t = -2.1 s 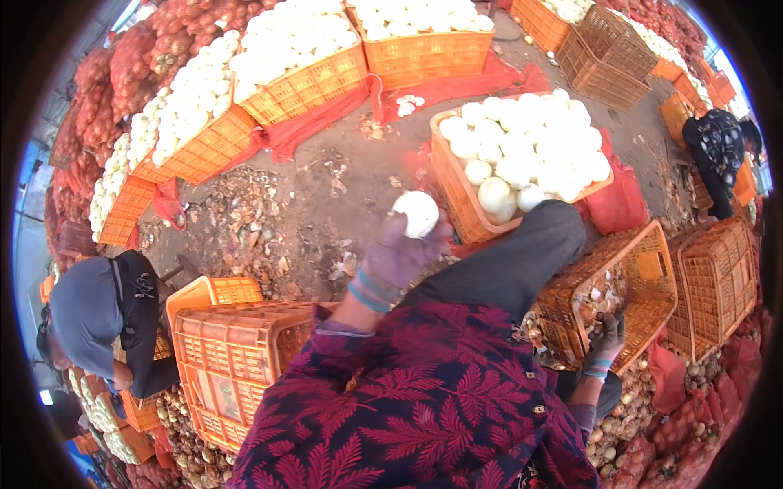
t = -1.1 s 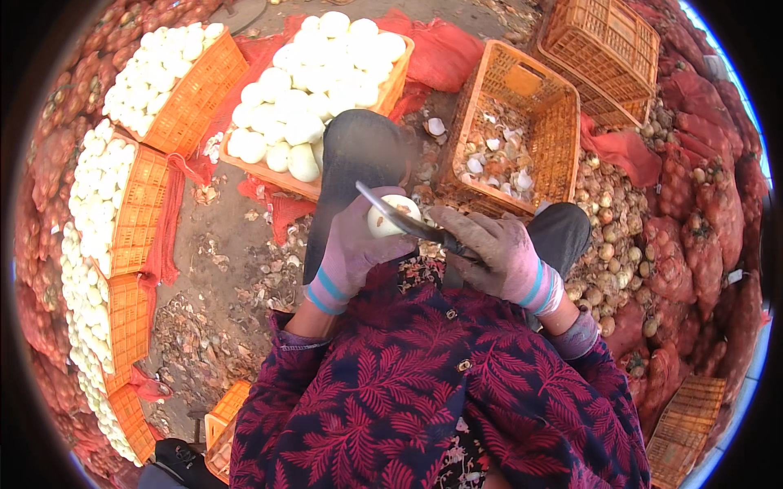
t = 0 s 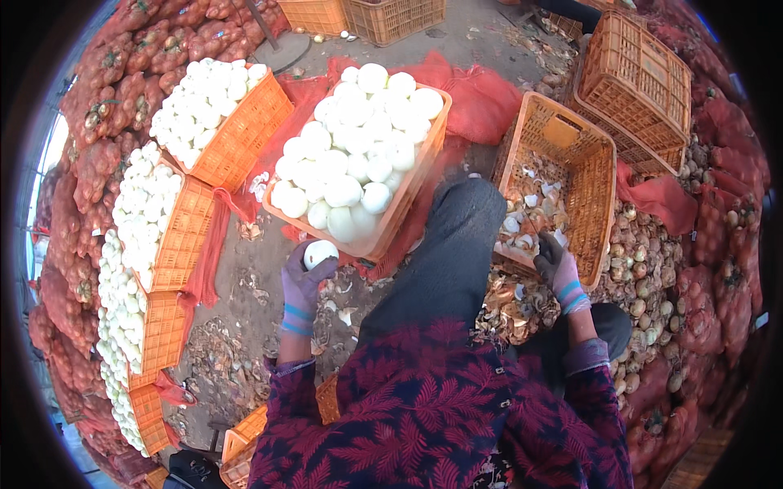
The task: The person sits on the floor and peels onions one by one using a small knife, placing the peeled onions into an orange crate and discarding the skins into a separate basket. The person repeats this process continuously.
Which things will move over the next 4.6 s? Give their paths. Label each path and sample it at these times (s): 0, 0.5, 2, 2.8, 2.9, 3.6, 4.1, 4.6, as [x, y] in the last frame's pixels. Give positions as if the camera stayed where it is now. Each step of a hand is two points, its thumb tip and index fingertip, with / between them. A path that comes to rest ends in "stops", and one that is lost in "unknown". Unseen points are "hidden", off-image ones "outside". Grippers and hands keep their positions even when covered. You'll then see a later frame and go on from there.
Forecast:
small peeled white onion: [321, 256] [336, 175] [379, 73] [394, 89] [392, 91] hidden hidden hidden
small dark-handled knife: [542, 240] [546, 224] [530, 233] [521, 233] [519, 232] [523, 223] stops
left hand: [335, 261]/[323, 244] [354, 186]/[332, 160] [394, 104]/[401, 78] [399, 108]/[397, 94] [395, 113]/[397, 97] [360, 135]/[347, 111] [397, 131]/[383, 99] [378, 180]/[368, 151]
right hand: [537, 259]/[541, 236] [539, 239]/[547, 225] [525, 248]/[537, 231] [515, 251]/[528, 236] [513, 248]/[525, 235] [519, 241]/[530, 227] [520, 246]/[533, 228] [521, 233]/[531, 221]

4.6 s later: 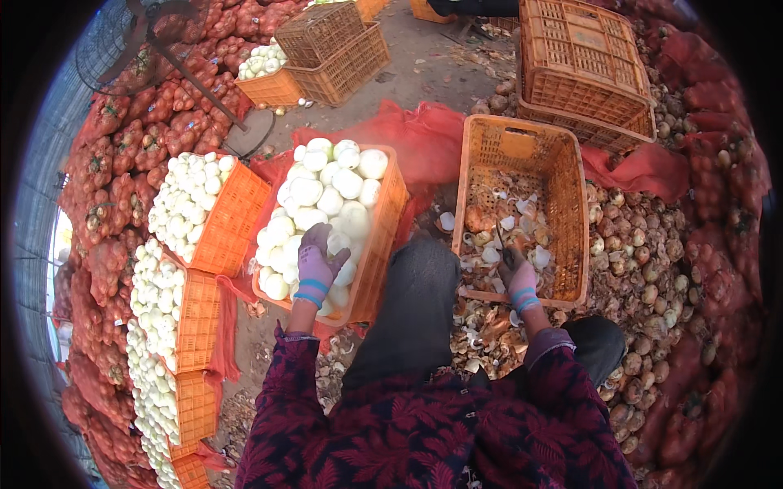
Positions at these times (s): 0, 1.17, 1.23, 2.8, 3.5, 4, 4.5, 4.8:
small dark-handled knife: [503, 247] [562, 423] [563, 424] [540, 354] [517, 317] [475, 308] [477, 294] [474, 289]
large onion: hidden hidden hidden [506, 296] [460, 280] [457, 286] stops
left hand: [344, 252]/[329, 227] [502, 294]/[508, 271] [502, 292]/[507, 270] [511, 327]/[516, 266] [464, 293]/[455, 267] [465, 303]/[449, 269] [462, 305]/[451, 266] [458, 301]/[457, 272]
right hand: [500, 263]/[509, 247] [558, 420]/[561, 417] [561, 419]/[563, 416] [528, 380]/[530, 376] [514, 347]/[523, 317] [479, 329]/[480, 298] [472, 303]/[475, 281] [469, 313]/[469, 285]

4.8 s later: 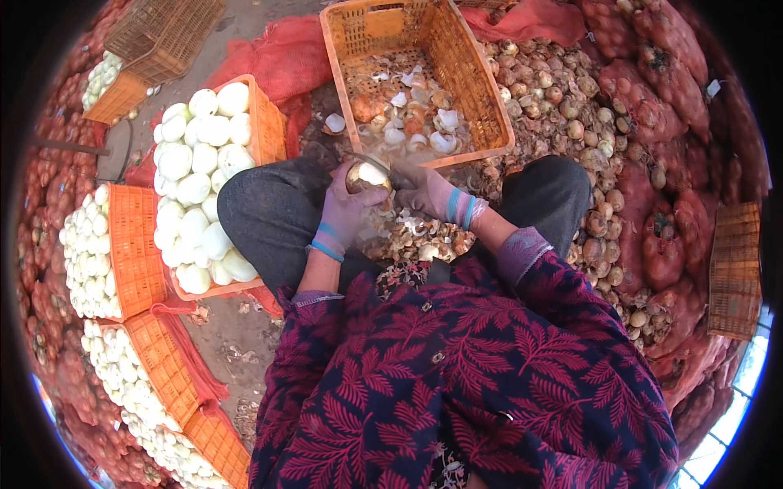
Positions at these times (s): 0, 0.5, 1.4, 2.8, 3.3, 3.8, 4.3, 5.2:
small dark-handled knife: [391, 174] [406, 157] [408, 198] [411, 197] [397, 182] [414, 195] [414, 195] [388, 182]
large onion: [368, 180] [386, 172] [359, 180] [359, 175] [357, 171] [357, 174] [354, 174] [361, 177]
left hand: [379, 192]/[365, 164] [395, 193]/[373, 146] [374, 195]/[343, 164] [375, 190]/[354, 163] [380, 187]/[352, 162] [372, 197]/[355, 162] [374, 182]/[352, 161] [378, 193]/[360, 169]
right hand: [397, 201]/[384, 171] [400, 171]/[399, 172] [423, 220]/[405, 186] [426, 216]/[415, 193] [410, 211]/[401, 200] [431, 212]/[421, 192] [429, 216]/[420, 197] [393, 199]/[382, 165]

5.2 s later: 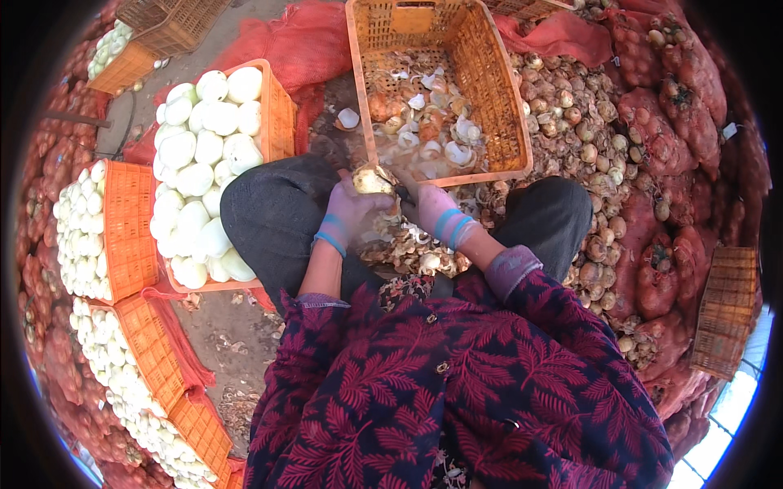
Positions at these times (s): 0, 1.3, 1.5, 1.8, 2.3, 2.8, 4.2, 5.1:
small dark-handled knife: [400, 189] [420, 192] [404, 199] [394, 188] [407, 152] [434, 131] [402, 183] [394, 199]
large onion: [373, 182] [379, 174] [380, 171] [371, 174] [373, 172] [376, 170] [372, 189] [377, 199]
left hand: [390, 201]/[372, 174] [385, 191]/[381, 154] [391, 195]/[381, 156] [384, 192]/[371, 164] [370, 174]/[369, 153] [374, 190]/[381, 147] [366, 193]/[383, 167] [374, 205]/[387, 168]
right hand: [403, 208]/[396, 171] [424, 224]/[421, 164] [423, 227]/[416, 165] [415, 211]/[403, 154] [414, 183]/[407, 137] [425, 145]/[419, 139] [412, 212]/[405, 165] [422, 214]/[392, 166]

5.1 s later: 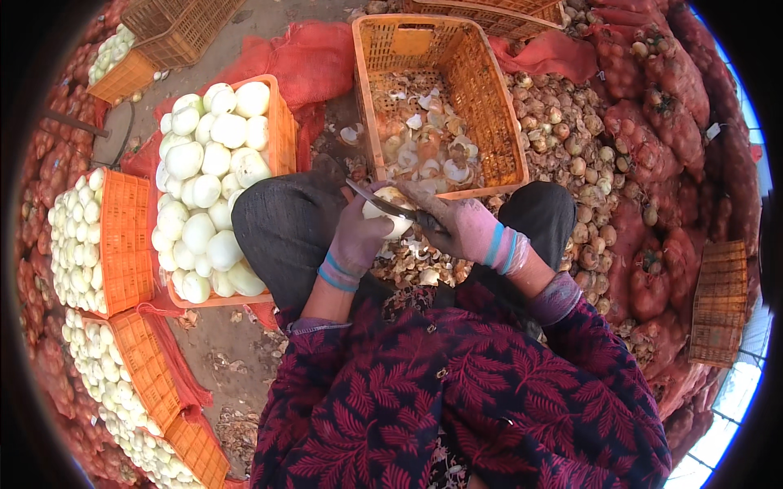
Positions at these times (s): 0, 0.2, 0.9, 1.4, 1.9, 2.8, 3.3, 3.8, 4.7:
small dark-handled knife: [404, 213] [430, 190] [441, 209] [416, 212] [417, 195] [403, 187] [410, 204] [434, 187] [461, 152]
large onion: [388, 213] [394, 218] [395, 217] [393, 218] [393, 213] [379, 201] [392, 216] [404, 226] [402, 211]
left hand: [386, 218]/[395, 184] [387, 229]/[402, 190] [392, 235]/[403, 190] [384, 229]/[404, 191] [379, 229]/[404, 183] [359, 216]/[387, 177] [371, 225]/[406, 191] [392, 244]/[422, 198] [398, 231]/[404, 188]
right hand: [430, 227]/[402, 181] [436, 208]/[420, 161] [450, 234]/[435, 180] [427, 230]/[402, 184] [427, 243]/[405, 185] [420, 220]/[400, 165] [433, 226]/[413, 167] [431, 215]/[426, 166] [474, 179]/[479, 134]

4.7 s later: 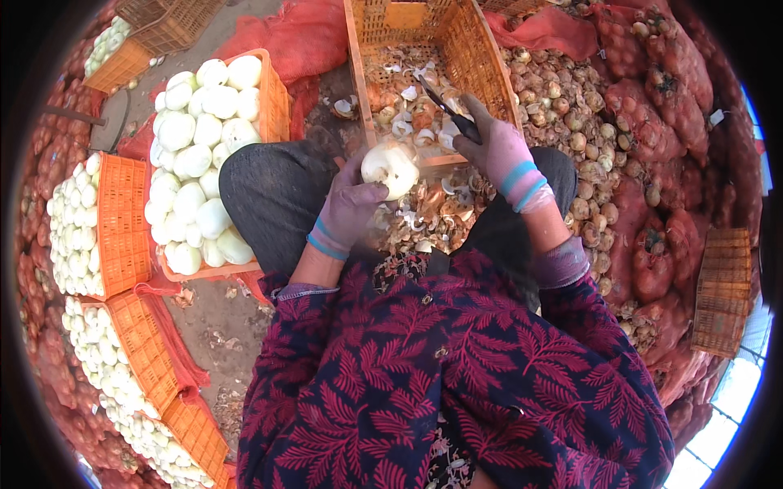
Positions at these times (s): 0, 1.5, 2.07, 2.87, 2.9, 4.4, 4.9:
small dark-handled knife: [450, 112] [398, 243] [444, 196] [433, 194] [435, 196] [454, 194] [453, 196]
large onion: [389, 170] [380, 222] [377, 251] [175, 228] [174, 229] [194, 183] [161, 198]
left hand: [383, 188]/[392, 149] [401, 256]/[383, 197] [385, 280]/[390, 223] [179, 232]/[167, 219] [176, 228]/[164, 216] [209, 190]/[175, 176] [153, 207]/[157, 185]
right hand: [464, 139]/[468, 94] [434, 258]/[398, 205] [462, 230]/[448, 182] [444, 218]/[432, 185] [444, 218]/[432, 185] [461, 219]/[455, 185] [460, 218]/[453, 187]

